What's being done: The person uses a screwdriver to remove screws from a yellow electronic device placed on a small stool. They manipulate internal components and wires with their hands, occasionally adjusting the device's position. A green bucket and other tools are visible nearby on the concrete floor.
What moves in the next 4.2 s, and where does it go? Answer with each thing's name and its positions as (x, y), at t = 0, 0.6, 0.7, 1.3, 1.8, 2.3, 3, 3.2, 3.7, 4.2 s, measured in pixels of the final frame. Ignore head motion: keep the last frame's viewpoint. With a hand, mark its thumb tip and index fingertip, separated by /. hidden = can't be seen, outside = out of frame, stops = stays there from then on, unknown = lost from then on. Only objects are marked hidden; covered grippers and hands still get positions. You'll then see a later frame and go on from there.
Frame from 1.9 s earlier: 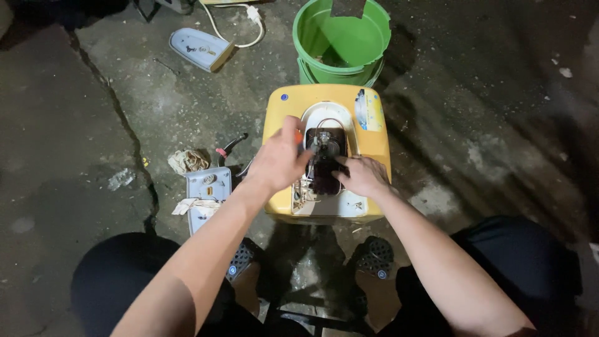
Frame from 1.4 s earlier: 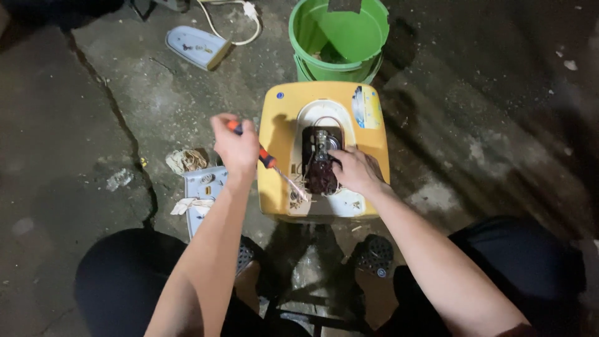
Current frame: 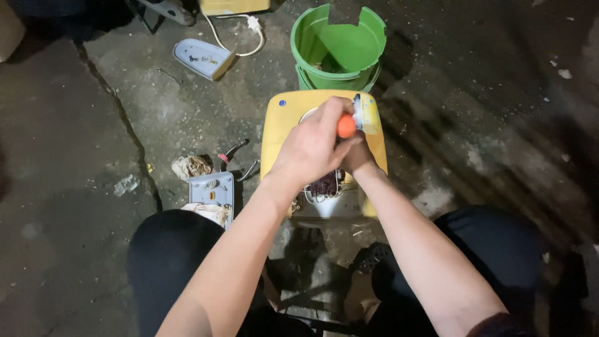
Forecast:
orange-handled screwdriver: (344, 131) (336, 135) (337, 134) (337, 131) (335, 123) (334, 131) (337, 129) stops
left hand: (353, 144)/(349, 110) (335, 145)/(344, 124) (334, 146)/(339, 128) (332, 141)/(341, 119) (340, 132)/(330, 115) (334, 135)/(343, 115) (322, 148)/(344, 121) (323, 148)/(341, 117) (336, 134)/(336, 113) (337, 133)/(340, 112)
right hand: (326, 144)/(331, 147) (328, 152)/(331, 150) (328, 153)/(329, 151) (329, 155)/(329, 148) (330, 157)/(327, 147) stops

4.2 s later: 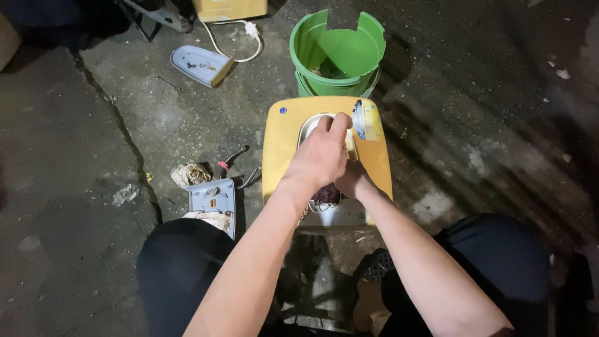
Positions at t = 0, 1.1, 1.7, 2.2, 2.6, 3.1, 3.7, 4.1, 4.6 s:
left hand: (344, 146)/(347, 126) (328, 161)/(337, 134) (321, 157)/(338, 111) (330, 139)/(342, 116) (342, 141)/(354, 117) (339, 142)/(349, 109) (345, 149)/(353, 114) (347, 150)/(351, 122) (349, 151)/(338, 134)
right hand: (336, 171)/(335, 165) (347, 152)/(343, 115) (341, 141)/(338, 107) (345, 147)/(341, 104) (346, 188)/(349, 182) (342, 185)/(345, 174) (333, 182)/(333, 166) (326, 189)/(337, 170) (328, 182)/(337, 158)

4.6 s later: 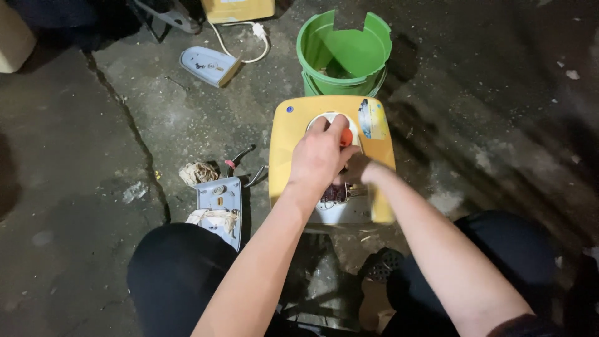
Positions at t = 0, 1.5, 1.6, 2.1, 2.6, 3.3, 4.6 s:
left hand: (353, 152)/(342, 135) (349, 152)/(348, 127) (354, 151)/(348, 127) (352, 144)/(345, 134) (346, 154)/(345, 132) (350, 148)/(352, 126) (337, 150)/(344, 116)
right hand: (333, 183)/(341, 160) (346, 174)/(350, 160) (347, 173)/(344, 171) (338, 180)/(336, 170) (336, 183)/(338, 179) (345, 135)/(349, 117) (339, 149)/(337, 125)

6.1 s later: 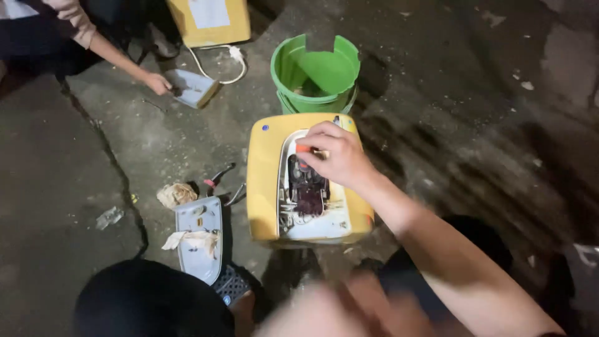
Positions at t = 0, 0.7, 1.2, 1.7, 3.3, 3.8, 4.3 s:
orange-handled screwdriver: (303, 154) (304, 171) (306, 168) (306, 166) (295, 162) (304, 161) (302, 158)
left hand: outside (297, 170)/(307, 164) (307, 174)/(309, 157) (314, 175)/(297, 162) (303, 172)/(286, 160) (309, 172)/(295, 159) (311, 164)/(295, 152)
right hand: (300, 154)/(300, 146) (313, 187)/(310, 168) (302, 198)/(313, 188) (302, 191)/(313, 193) unknown

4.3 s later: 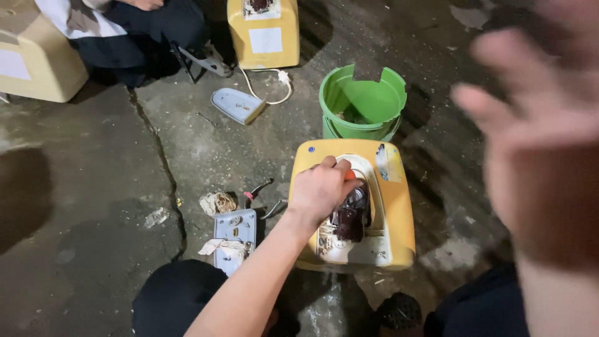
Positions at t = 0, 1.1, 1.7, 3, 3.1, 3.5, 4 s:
orange-handled screwdriver: (349, 176) (357, 177) (356, 177) (359, 179) (359, 179) (360, 179) (359, 184)
left hand: (358, 183)/(342, 169) (347, 183)/(357, 167) (356, 184)/(358, 165) (335, 175)/(331, 155) (326, 176)/(322, 157) (350, 181)/(360, 165) (350, 182)/(363, 178)
right hand: (496, 87)/outside (346, 190)/(349, 160) (352, 190)/(357, 164) (355, 194)/(362, 167) (354, 194)/(362, 167) (357, 193)/(365, 169) (353, 198)/(359, 170)

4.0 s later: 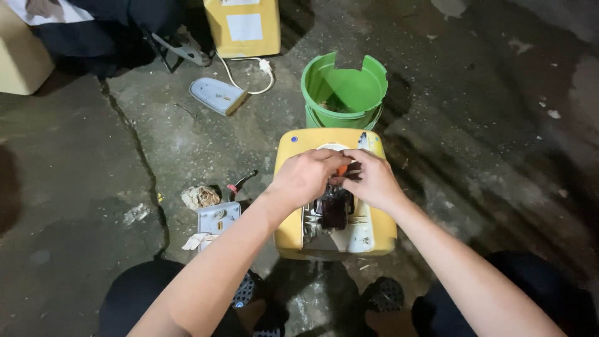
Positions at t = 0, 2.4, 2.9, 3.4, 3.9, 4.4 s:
orange-handled screwdriver: (342, 169) (427, 197) (398, 299) (366, 245) (329, 183) (335, 171)
right hand: (337, 184)/(342, 156) (419, 197)/(408, 172) (377, 315)/(370, 304) outside (319, 196)/(323, 175) (327, 193)/(335, 195)

